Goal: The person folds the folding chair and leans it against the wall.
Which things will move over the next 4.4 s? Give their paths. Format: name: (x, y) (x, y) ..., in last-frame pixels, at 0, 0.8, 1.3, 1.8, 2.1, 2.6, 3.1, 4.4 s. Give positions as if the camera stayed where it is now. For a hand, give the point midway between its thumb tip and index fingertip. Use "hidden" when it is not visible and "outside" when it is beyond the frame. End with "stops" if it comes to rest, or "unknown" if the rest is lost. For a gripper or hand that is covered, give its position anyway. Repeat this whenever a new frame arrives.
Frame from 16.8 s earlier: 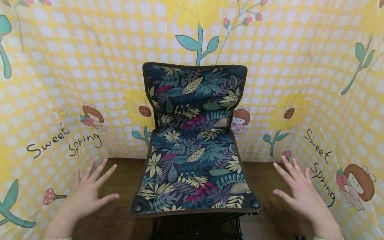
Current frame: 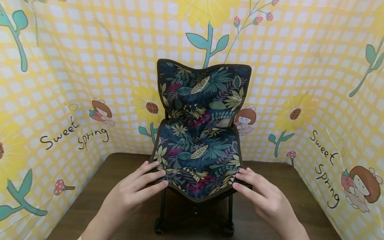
left hand: (155, 183) (157, 182) (159, 180) (159, 180) (160, 178) (161, 176) (162, 175) (167, 174)
right hand: (233, 186) (231, 183) (230, 182) (229, 181) (229, 179) (228, 178) (228, 176) (228, 173)

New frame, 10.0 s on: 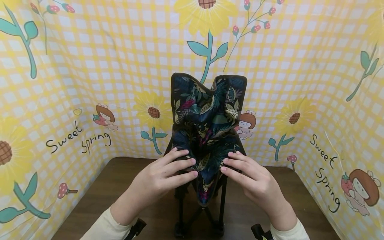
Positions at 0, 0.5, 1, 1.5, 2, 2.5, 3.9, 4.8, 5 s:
left hand: (185, 172) (186, 172) (188, 171) (190, 170) (192, 170) (192, 169) (196, 169) stops
right hand: (222, 170) (221, 169) (221, 167) (220, 167) (219, 166) (219, 165) (213, 163) unknown

